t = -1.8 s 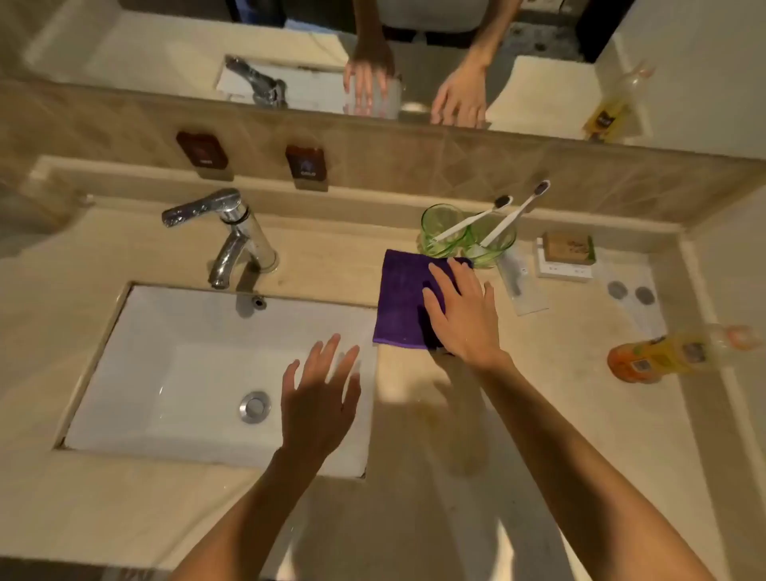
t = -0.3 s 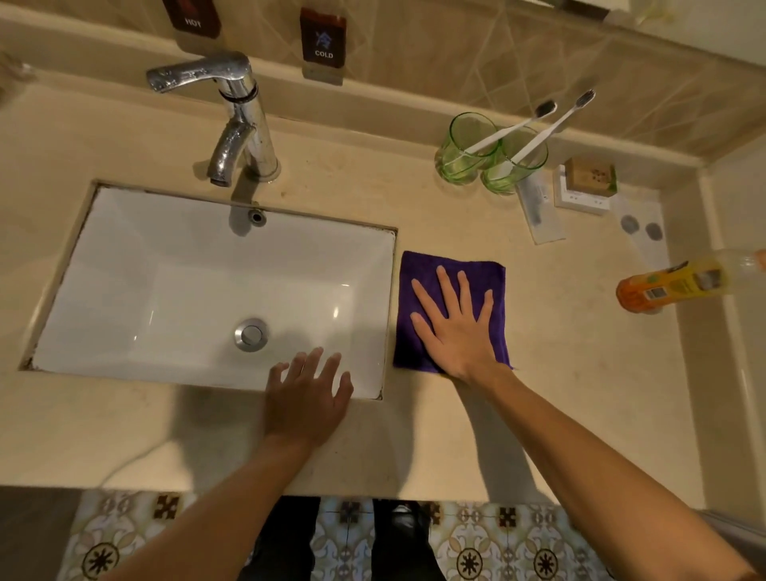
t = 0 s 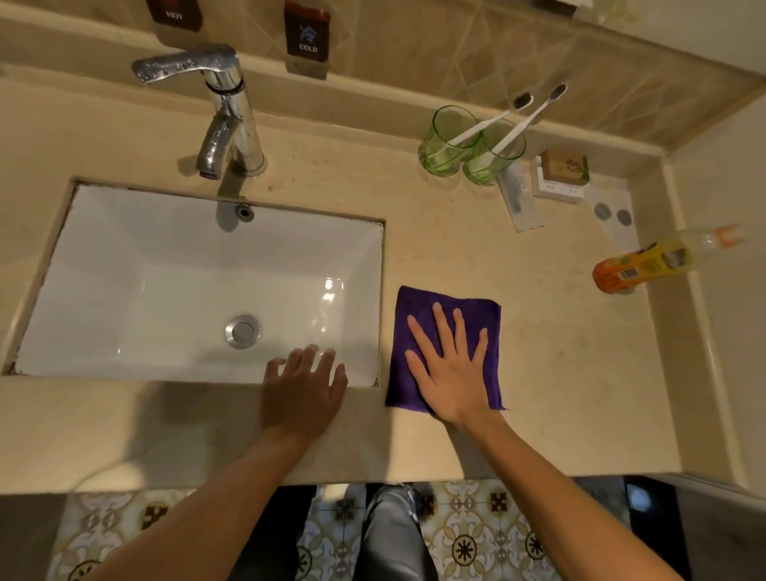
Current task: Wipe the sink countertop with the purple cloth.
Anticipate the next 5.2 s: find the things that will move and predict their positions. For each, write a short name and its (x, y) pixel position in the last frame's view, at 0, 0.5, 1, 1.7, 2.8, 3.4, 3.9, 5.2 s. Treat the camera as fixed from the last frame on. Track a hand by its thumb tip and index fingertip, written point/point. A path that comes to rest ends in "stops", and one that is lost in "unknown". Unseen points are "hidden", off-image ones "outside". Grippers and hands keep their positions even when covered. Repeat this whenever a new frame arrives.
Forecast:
purple cloth: (446, 351) (448, 364) (450, 244) (451, 267) (435, 325) (441, 227) (418, 398) (61, 435)
left hand: (337, 370)/(325, 363) (338, 369)/(323, 377) (338, 367)/(319, 376) (336, 361)/(317, 375) (317, 388)/(304, 376) (318, 389)/(306, 379) (307, 385)/(299, 387) outside
right hand: (414, 352)/(418, 316) (412, 367)/(413, 331) (418, 241)/(420, 214) (418, 263)/(421, 235) (395, 326)/(400, 291) (406, 220)/(410, 194) (380, 397)/(387, 359) outside/(11, 398)

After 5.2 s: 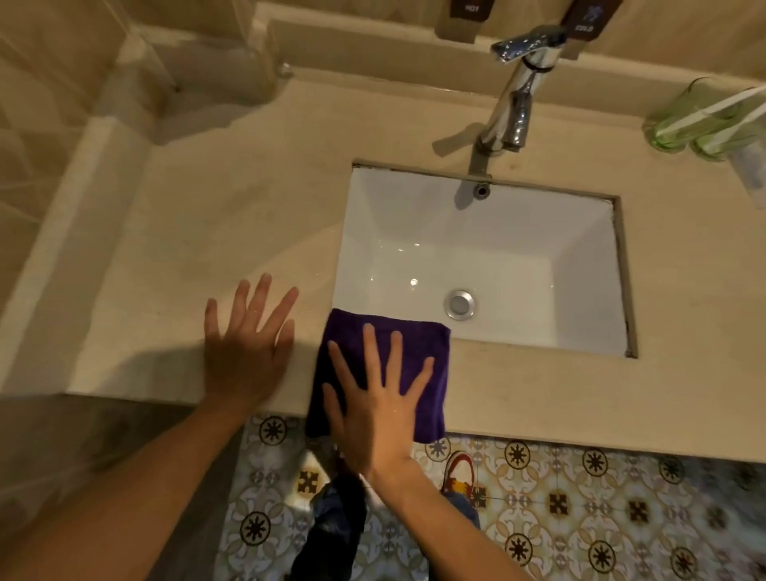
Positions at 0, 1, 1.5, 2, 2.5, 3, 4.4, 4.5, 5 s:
purple cloth: (382, 377) (624, 400) (731, 401) (526, 394) (357, 380) (297, 378) (330, 117) (321, 134) (290, 382)
left hand: (283, 321)/(285, 289) (283, 324)/(283, 285) (290, 322)/(284, 290) (284, 326)/(286, 289) (269, 313)/(277, 287) (219, 267)/(223, 233) (222, 267)/(227, 234) stops
right hand: (331, 384)/(340, 343) (586, 398)/(585, 362) (693, 384)/(701, 355) (480, 396)/(488, 357) (309, 393)/(315, 350) (241, 386)/(245, 345) (288, 104)/(298, 83) (278, 128)/(286, 105) (236, 388)/(239, 347)

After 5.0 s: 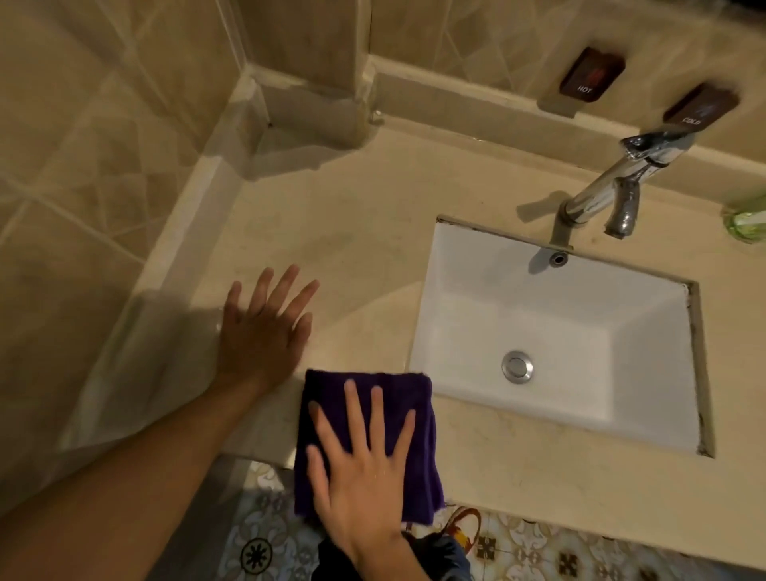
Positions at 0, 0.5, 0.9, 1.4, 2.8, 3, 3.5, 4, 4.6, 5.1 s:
purple cloth: (367, 448) (370, 359) (399, 212) (415, 164) (528, 193) (525, 192) (518, 189) (524, 192) (520, 187) (450, 178)
left hand: (304, 317)/(310, 282) (300, 318)/(304, 281) (300, 316)/(305, 278) (302, 318)/(308, 282) (392, 196)/(389, 170) stops
right hand: (312, 449)/(317, 404) (325, 351)/(328, 311) (365, 198)/(371, 171) (379, 145)/(388, 123) (499, 180)/(504, 156) (493, 177)/(499, 151) (476, 173)/(481, 148) (489, 176)/(497, 151) (487, 172)/(493, 145) (412, 164)/(411, 141)

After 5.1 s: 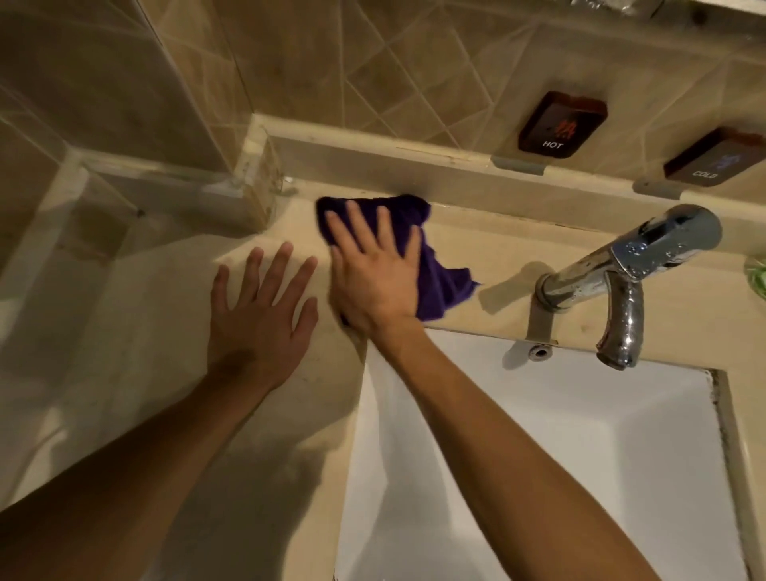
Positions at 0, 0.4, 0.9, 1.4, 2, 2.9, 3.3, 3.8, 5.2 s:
purple cloth: (389, 259) (451, 260) (521, 319) (707, 332) (709, 326) (709, 309) (626, 298) (702, 303) outside
left hand: (306, 299)/(301, 258) (304, 301)/(303, 261) (304, 301)/(303, 260) (309, 300)/(306, 257) (478, 278)/(472, 245) (478, 273)/(476, 233) (477, 279)/(470, 245) (477, 278)/(461, 251) (480, 270)/(473, 235)
right hand: (335, 249)/(333, 215) (409, 248)/(408, 211) (492, 324)/(476, 293) (685, 316)/(674, 281) (681, 301)/(677, 269) (681, 282)/(674, 252) (597, 274)/(591, 243) (671, 279)/(662, 249) (748, 381)/(738, 342)

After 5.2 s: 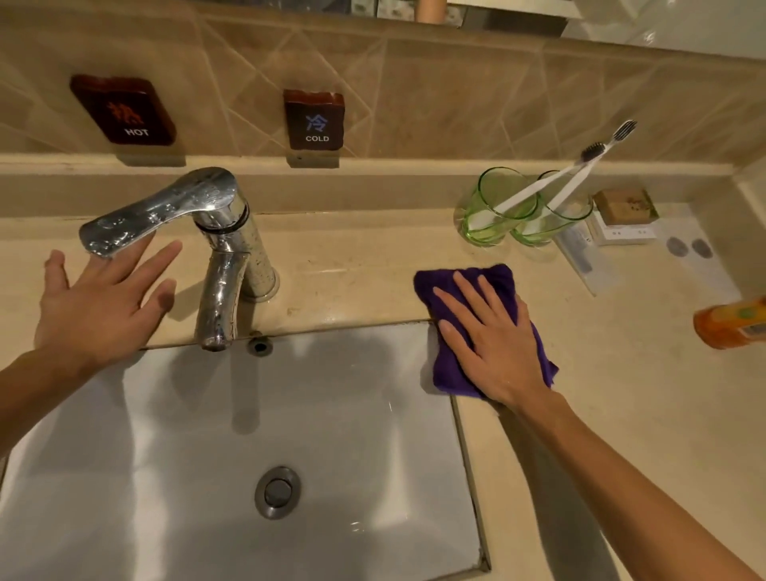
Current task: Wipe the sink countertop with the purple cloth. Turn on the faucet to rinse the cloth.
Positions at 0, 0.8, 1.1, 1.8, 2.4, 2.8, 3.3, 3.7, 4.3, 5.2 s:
purple cloth: (482, 332) (505, 346) (498, 311) (562, 556) outside outside outside (536, 548) (519, 407) (519, 411)
left hand: (164, 276)/(169, 241) (157, 280)/(162, 244) (161, 275)/(169, 240) (55, 422)/(54, 377) outside outside outside outside/(5, 407) outside outside
right hand: (450, 323)/(444, 289) (466, 331)/(460, 298) (461, 296)/(457, 267) (520, 558)/(511, 498) outside outside outside (491, 536)/(493, 476) (474, 402)/(475, 357) (106, 268)/(165, 140)

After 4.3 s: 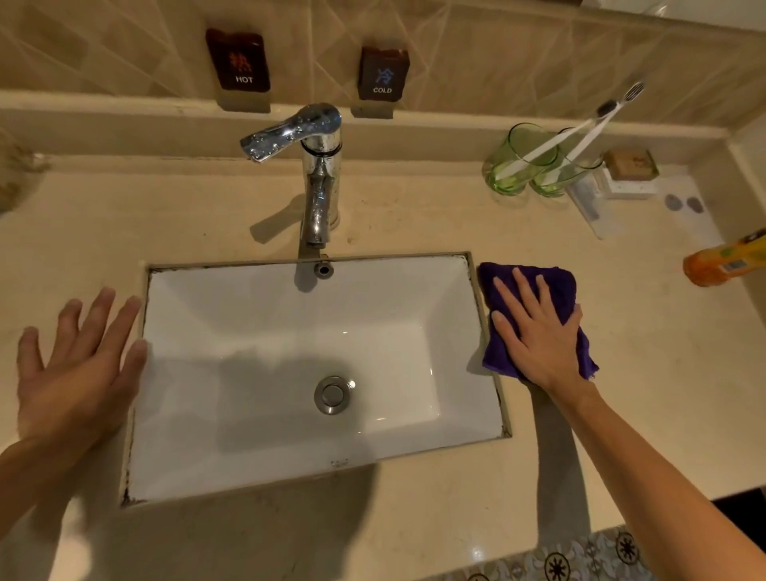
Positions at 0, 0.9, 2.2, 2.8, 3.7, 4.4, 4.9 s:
chrome faucet lever handle: (291, 129) (291, 129) (297, 114) (305, 116) stops
left hand: (129, 339)/(127, 298) (135, 347)/(126, 303) (135, 343)/(130, 299) (44, 332)/(70, 321) (287, 546)/(256, 457) (432, 466)/(407, 380) (532, 368)/(514, 315)
right hand: (501, 313)/(501, 280) (281, 159)/(310, 74) (291, 107)/(296, 78) (372, 126)/(369, 140) (431, 495)/(431, 397) (550, 441)/(554, 357) (651, 353)/(652, 294)

